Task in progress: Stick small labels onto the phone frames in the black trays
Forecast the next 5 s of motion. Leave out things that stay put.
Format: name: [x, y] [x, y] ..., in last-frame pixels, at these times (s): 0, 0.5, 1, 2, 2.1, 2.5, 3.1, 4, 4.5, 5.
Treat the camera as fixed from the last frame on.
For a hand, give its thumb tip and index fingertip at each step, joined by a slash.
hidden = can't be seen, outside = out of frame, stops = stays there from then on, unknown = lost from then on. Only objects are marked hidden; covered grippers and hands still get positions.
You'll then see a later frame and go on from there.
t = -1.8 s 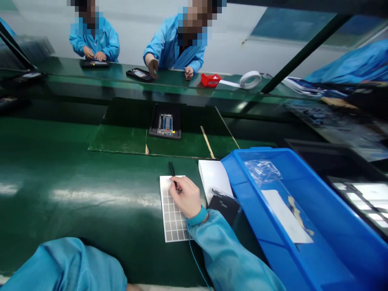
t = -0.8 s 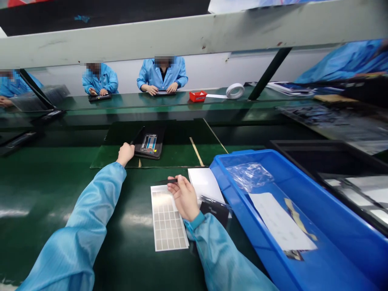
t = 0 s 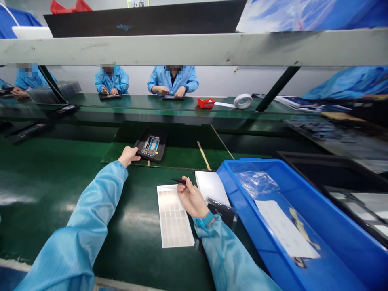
black tray with phone frame: [152, 145] [145, 149] [129, 175] [135, 225] stops
black tweezers: [181, 182] [188, 183] [183, 179] [184, 181] [187, 183] [200, 203] [201, 212] [201, 213] [202, 221] [187, 222]
small grey label: hidden hidden hidden hidden hidden hidden hidden [181, 212] [177, 218] [162, 222]
left hand: [139, 147]/[138, 150] [129, 152]/[129, 149] [109, 162]/[111, 159] [149, 179]/[155, 173] [154, 181]/[158, 177] [174, 209]/[177, 207] [172, 217]/[179, 209] [172, 217]/[178, 210] [172, 213]/[174, 211] [156, 217]/[159, 220]
right hand: [187, 178]/[185, 179] [183, 181]/[186, 179] [186, 179]/[188, 178] [186, 177]/[183, 178] [185, 181]/[184, 180] [189, 205]/[191, 200] [188, 214]/[189, 210] [188, 213]/[190, 210] [186, 221]/[189, 217] [173, 223]/[175, 218]

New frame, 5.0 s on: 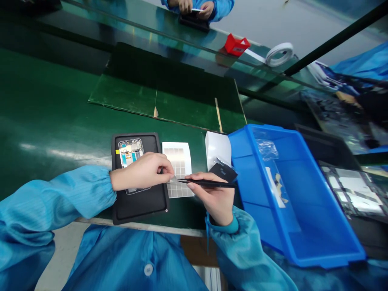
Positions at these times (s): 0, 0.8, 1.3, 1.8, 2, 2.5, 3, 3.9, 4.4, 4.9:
black tweezers: [207, 183] [203, 177] [163, 151] [151, 150] [152, 150] stops
small grey label: [175, 179] [172, 174] [140, 156] [130, 152] stops
left hand: [168, 174]/[171, 178] [154, 159]/[159, 157] [120, 148]/[122, 142] [122, 146]/[127, 137] [121, 145]/[125, 140] [120, 144]/[124, 143] [120, 144]/[124, 143] [126, 158]/[128, 156] [127, 159]/[129, 157] [126, 168]/[132, 160]
right hand: [187, 182]/[192, 178] [184, 174]/[189, 173] [146, 153]/[151, 153] [136, 151]/[140, 151] [137, 152]/[140, 151] [138, 152]/[141, 151] [138, 152]/[140, 151] [138, 153]/[140, 152] [140, 152]/[142, 151] [140, 151]/[143, 150]

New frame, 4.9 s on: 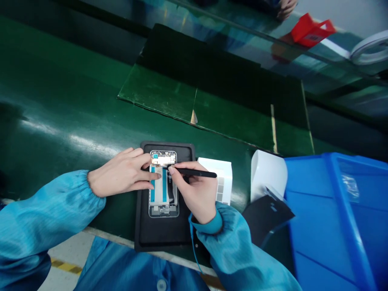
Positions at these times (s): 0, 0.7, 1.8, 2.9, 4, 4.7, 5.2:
black tray with phone frame: [165, 196] [165, 196] [58, 159] outside stops
black tray with phone frame: hidden [225, 82] [225, 82] [178, 84] [153, 178] stops
black tweezers: [191, 171] [190, 171] [246, 192] [272, 187] [264, 218] stops
left hand: [152, 185]/[159, 175] [151, 185]/[157, 171] [74, 98]/[67, 88] [145, 56]/[153, 63] [211, 210]/[227, 191] stops
right hand: [172, 168]/[175, 167] [172, 168]/[174, 166] [231, 186]/[230, 186] [260, 178]/[257, 177] [243, 213]/[241, 208] stops

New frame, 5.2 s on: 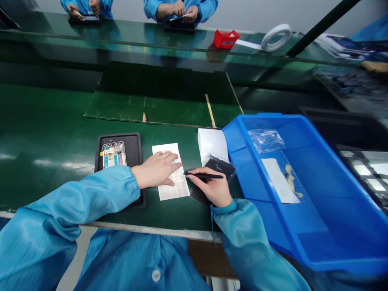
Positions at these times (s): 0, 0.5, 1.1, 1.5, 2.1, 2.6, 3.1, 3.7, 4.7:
black tray with phone frame: [120, 169] [120, 169] [120, 169] [120, 169] [122, 171] [137, 179] stops
black tweezers: [204, 175] [216, 178] [196, 184] [193, 184] [187, 172] [147, 159] [152, 154] [147, 157] [146, 158]
small grey label: [182, 175] [185, 178] [167, 183] [164, 185] [160, 174] [127, 164] [130, 159] [127, 162] [127, 161]
left hand: [172, 184]/[181, 165] [173, 182]/[183, 163] [162, 178]/[164, 180] [160, 180]/[163, 181] [100, 145]/[104, 140] [116, 170]/[119, 155] [122, 173]/[127, 164] [118, 168]/[123, 161] [118, 168]/[122, 161]
right hand: [189, 175]/[190, 173] [198, 177]/[202, 175] [178, 184]/[182, 180] [175, 184]/[179, 181] [170, 173]/[175, 171] [131, 161]/[138, 160] [138, 155]/[142, 155] [134, 159]/[138, 159] [133, 160]/[136, 160]

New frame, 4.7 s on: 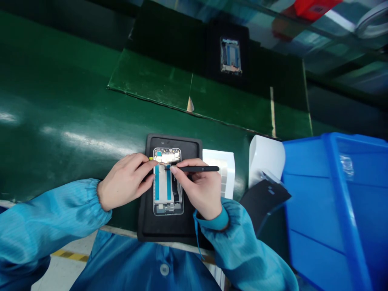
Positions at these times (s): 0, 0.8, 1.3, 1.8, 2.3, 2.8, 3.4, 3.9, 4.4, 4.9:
black tray with phone frame: [170, 188] [170, 188] [170, 188] [170, 188] [170, 188] [170, 188] [167, 189] [110, 176] [49, 138] [49, 138]
black tray with phone frame: [227, 53] [227, 53] [227, 53] [227, 53] [227, 53] [227, 53] [227, 53] [227, 53] [227, 53] [239, 44]
black tweezers: [193, 169] [193, 169] [193, 170] [196, 168] [198, 168] [196, 167] [211, 166] [263, 179] [240, 188] [228, 191]
small grey label: [166, 167] [165, 167] [165, 167] [166, 166] [168, 166] [168, 166] [168, 159] hidden hidden hidden
left hand: [152, 173]/[156, 164] [152, 174]/[156, 164] [154, 179]/[160, 170] [154, 179]/[161, 168] [153, 180]/[161, 168] [149, 185]/[160, 168] [145, 172]/[135, 171] [86, 150]/[77, 156] [183, 85]/[167, 86] [213, 57]/[206, 59]
right hand: [173, 167]/[177, 166] [174, 167]/[177, 167] [174, 167]/[177, 167] [176, 167]/[179, 165] [179, 166]/[182, 163] [178, 166]/[180, 163] [192, 165]/[193, 160] [247, 179]/[239, 170] [233, 181]/[229, 183] [228, 181]/[222, 181]

